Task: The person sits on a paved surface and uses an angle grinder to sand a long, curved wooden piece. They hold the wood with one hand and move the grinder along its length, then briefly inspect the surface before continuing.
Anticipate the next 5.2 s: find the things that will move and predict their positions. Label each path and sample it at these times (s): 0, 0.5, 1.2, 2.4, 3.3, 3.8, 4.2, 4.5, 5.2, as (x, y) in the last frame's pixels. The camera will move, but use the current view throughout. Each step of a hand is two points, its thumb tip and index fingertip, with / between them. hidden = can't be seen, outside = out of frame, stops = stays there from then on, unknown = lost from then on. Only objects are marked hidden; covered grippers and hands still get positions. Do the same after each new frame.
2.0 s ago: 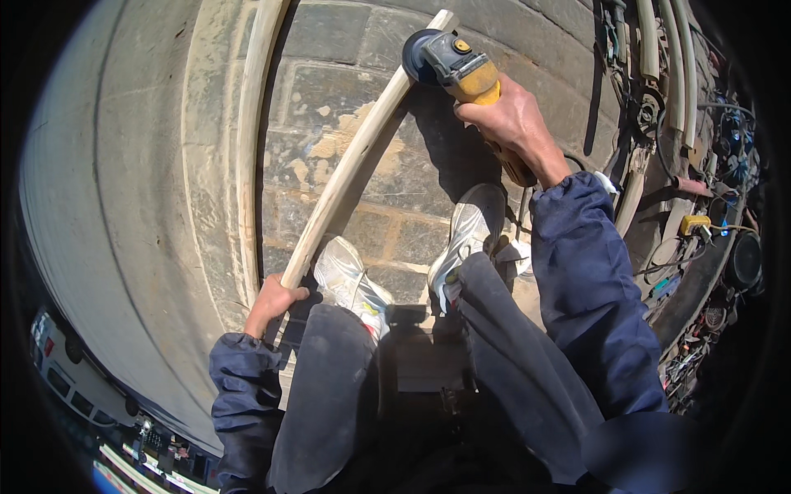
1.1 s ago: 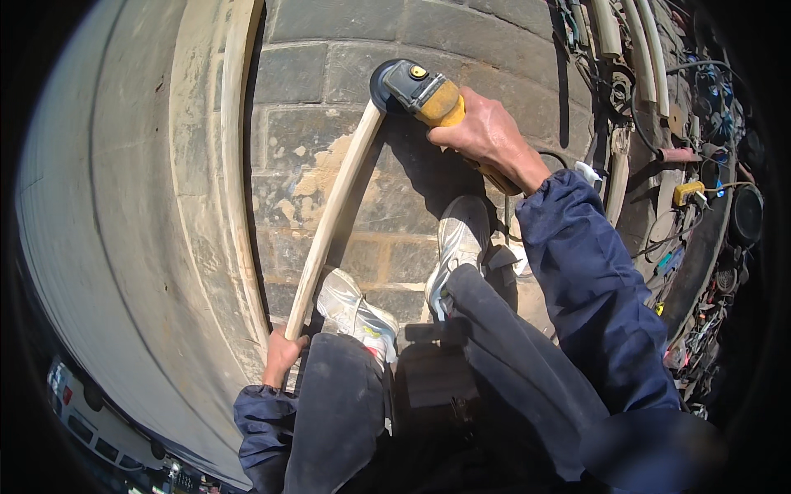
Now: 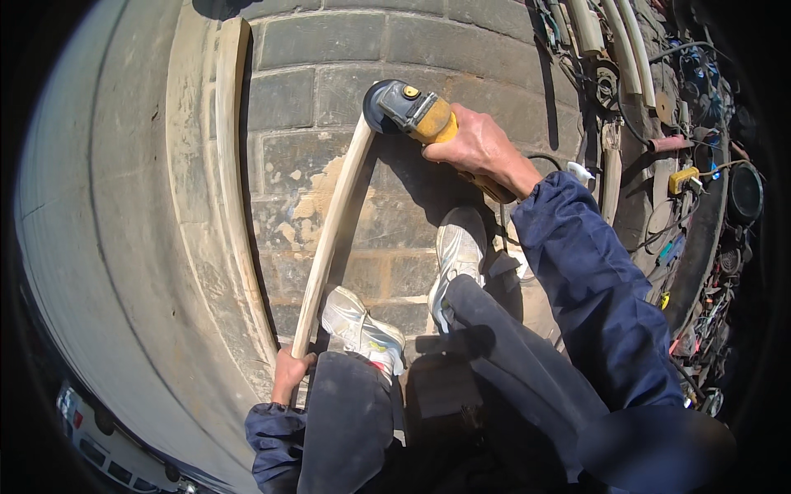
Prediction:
long pale wooden handle: (328, 235) (328, 229) (326, 232) (329, 218) (327, 225) (333, 221) (324, 225) (325, 228) (319, 247)
yellow angle grinder: (434, 121) (417, 162) (417, 175) (448, 103) (401, 196) (434, 128) (409, 185) (394, 200) (385, 239)
right hand: (430, 150)/(448, 128) (415, 194)/(430, 161) (421, 194)/(429, 159) (436, 133)/(451, 112) (407, 218)/(414, 182) (422, 164)/(436, 137) (411, 215)/(418, 181) (399, 227)/(405, 190) (395, 259)/(400, 223)

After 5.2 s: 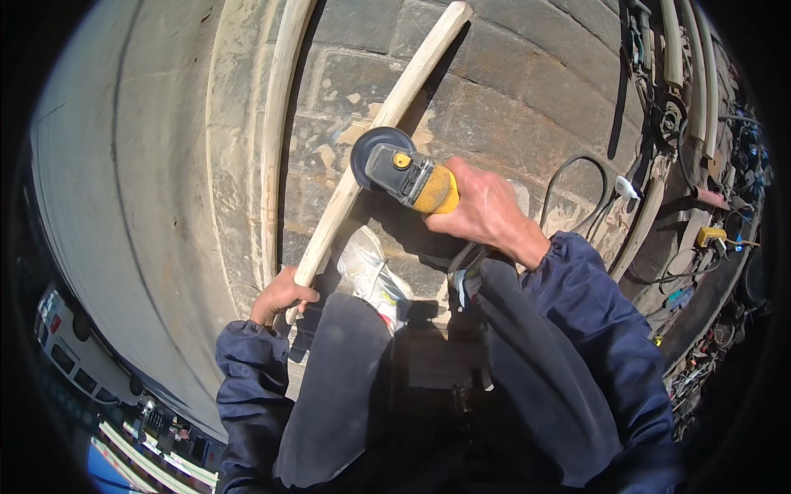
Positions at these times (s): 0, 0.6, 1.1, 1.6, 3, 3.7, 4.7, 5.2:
long pale wooden handle: (351, 183) (351, 190) (374, 144) (375, 141) (365, 148) (373, 139) (373, 136) (354, 142)
yellow angle grinder: (433, 189) (432, 191) (499, 82) (513, 53) (475, 105) (500, 75) (513, 56) (448, 198)
left hand: (316, 296)/(314, 291) (321, 295)/(319, 289) (319, 291)/(313, 282) (318, 291)/(314, 283) (316, 283)/(310, 273) (322, 284)/(317, 277) (327, 280)/(322, 280) (326, 281)/(320, 286)
right hand: (438, 213)/(452, 178) (436, 216)/(451, 182) (488, 112)/(504, 92) (493, 80)/(509, 70) (471, 129)/(488, 105) (487, 95)/(503, 80) (494, 83)/(515, 72) (449, 219)/(465, 187)

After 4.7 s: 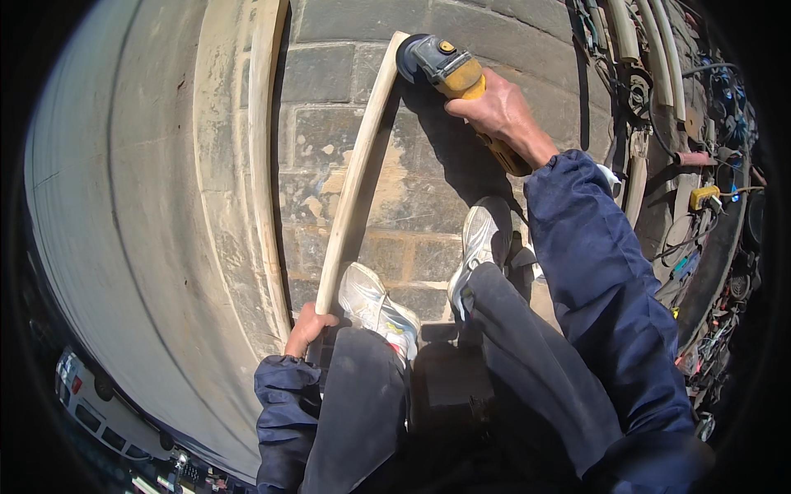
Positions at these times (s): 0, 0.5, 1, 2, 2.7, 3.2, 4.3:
long pale wooden handle: (353, 179) (336, 188) (344, 177) (351, 206) (350, 207) (342, 223) (344, 221)
yellow angle grinder: (462, 79) (428, 228) (387, 230) (443, 102) (441, 100) (421, 141) (423, 141)
left hand: (335, 320)/(331, 321) (334, 322)/(329, 327) (338, 321)/(332, 327) (337, 354)/(342, 344) (339, 357)/(346, 345) (334, 366)/(340, 354) (338, 365)/(343, 353)
right hand: (448, 111)/(468, 93) (433, 247)/(442, 214) (404, 243)/(409, 207) (435, 135)/(452, 115) (428, 141)/(440, 119) (420, 169)/(432, 142) (410, 168)/(419, 142)

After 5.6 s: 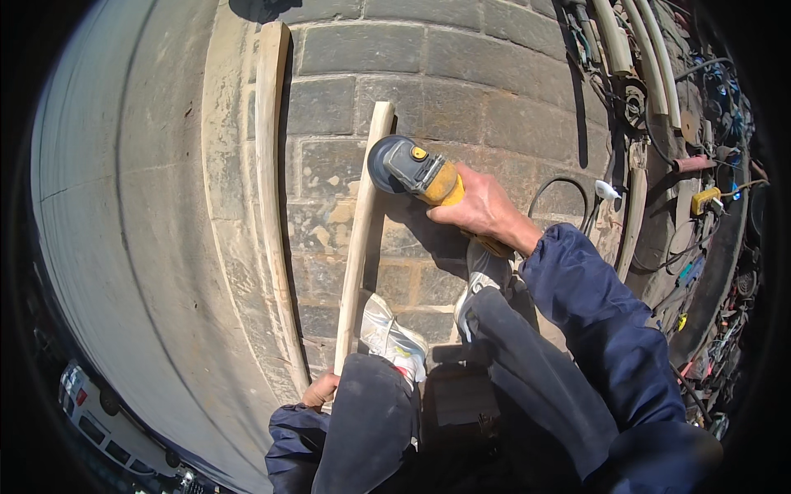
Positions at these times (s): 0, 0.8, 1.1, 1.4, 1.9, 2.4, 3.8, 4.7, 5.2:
yellow angle grinder: (441, 184) (432, 152) (430, 180) (443, 138) (462, 147) (446, 165) (459, 163) (459, 145) (457, 168)
left hand: (350, 385)/(354, 373) (352, 376)/(353, 374) (349, 380)/(350, 376) (350, 380)/(350, 375) (346, 365)/(337, 364) (349, 362)/(338, 361) (344, 362)/(327, 362) (345, 363)/(336, 359) (344, 366)/(336, 361)
right hand: (432, 210)/(445, 180) (427, 176)/(441, 154) (430, 202)/(441, 170) (435, 169)/(449, 146) (453, 180)/(463, 151) (443, 190)/(449, 159) (451, 189)/(459, 161) (449, 182)/(457, 155) (453, 198)/(462, 168)

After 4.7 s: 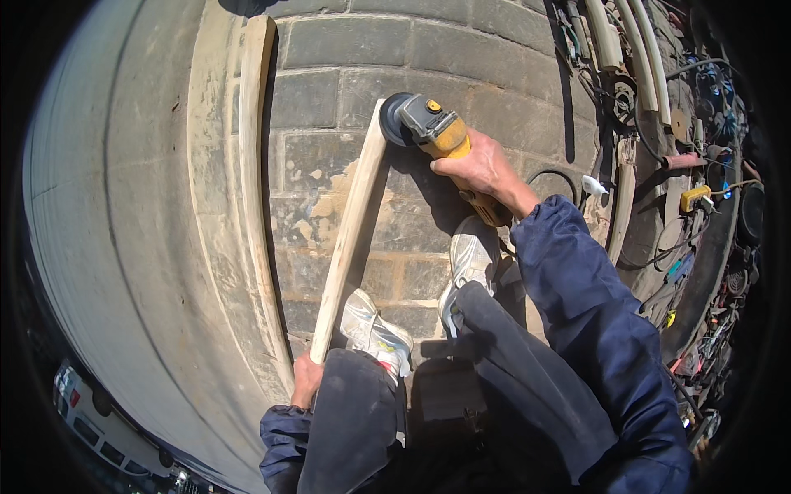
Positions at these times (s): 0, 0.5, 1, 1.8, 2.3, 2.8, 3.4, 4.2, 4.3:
long pale wooden handle: (350, 231) (349, 233) (347, 234) (336, 237) (328, 242) (322, 229) (330, 199) (324, 214) (324, 211)
yellow angle grinder: (449, 138) (446, 161) (452, 129) (427, 154) (401, 199) (429, 182) (364, 252) (388, 163) (400, 131)
left hand: (332, 356)/(323, 352) (330, 359)/(322, 354) (327, 367)/(320, 362) (328, 361)/(324, 359) (328, 349)/(329, 344) (309, 331)/(324, 334) (331, 333)/(325, 344) stops
right hand: (437, 175)/(447, 148) (441, 191)/(451, 162) (442, 161)/(456, 138) (417, 187)/(429, 157) (403, 225)/(410, 189) (419, 210)/(427, 175) (377, 266)/(382, 232) (390, 194)/(403, 162) (395, 168)/(413, 139)

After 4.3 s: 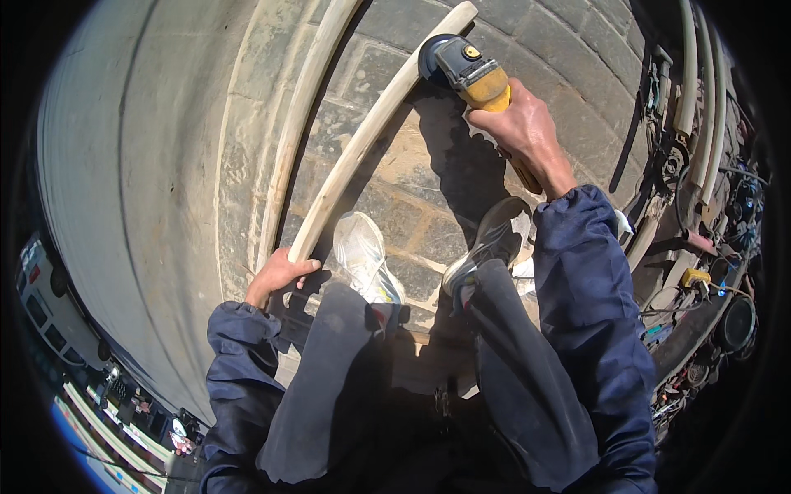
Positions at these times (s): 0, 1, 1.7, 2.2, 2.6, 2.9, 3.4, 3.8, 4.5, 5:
long pale wooden handle: (362, 138) (357, 143) (348, 160) (346, 164) (358, 141) (348, 152) (356, 139) (359, 126) (364, 111) (375, 90)
yellow angle grinder: (487, 89) (474, 111) (432, 151) (431, 151) (504, 80) (441, 165) (532, 90) (578, 148) (574, 159) (563, 172)
left hand: (318, 265)/(309, 269) (314, 276)/(309, 277) (314, 278)/(311, 277) (313, 278)/(310, 277) (313, 278)/(309, 277) (311, 277)/(312, 274) (314, 276)/(312, 275) (310, 273)/(301, 270) (305, 260)/(291, 256) (295, 251)/(283, 246)
right hand: (470, 120)/(492, 103) (465, 137)/(482, 115) (439, 171)/(453, 137) (436, 176)/(449, 143) (492, 105)/(509, 88) (441, 189)/(456, 156) (514, 95)/(524, 92) (605, 129)/(568, 124) (576, 178)/(549, 173) (538, 207)/(546, 204)

